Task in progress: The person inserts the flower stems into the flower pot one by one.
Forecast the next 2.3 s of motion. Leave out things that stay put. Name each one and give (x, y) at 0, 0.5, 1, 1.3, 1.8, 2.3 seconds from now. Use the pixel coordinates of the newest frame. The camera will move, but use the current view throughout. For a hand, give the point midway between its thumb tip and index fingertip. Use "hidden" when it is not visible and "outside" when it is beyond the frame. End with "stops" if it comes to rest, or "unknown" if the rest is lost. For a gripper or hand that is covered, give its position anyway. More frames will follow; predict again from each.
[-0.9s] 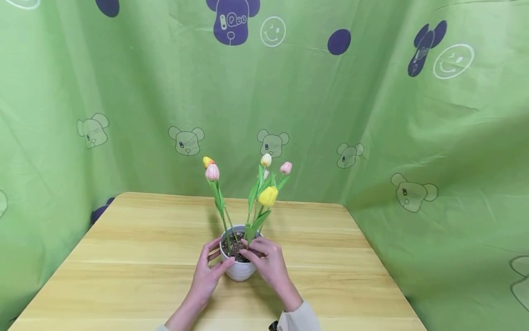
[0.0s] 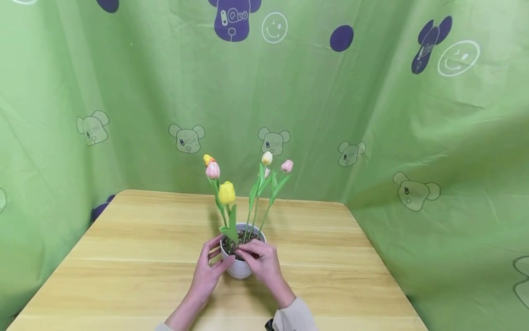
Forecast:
yellow artificial tulip: (230, 214) (227, 215) (224, 223) (215, 236) (225, 250) hidden

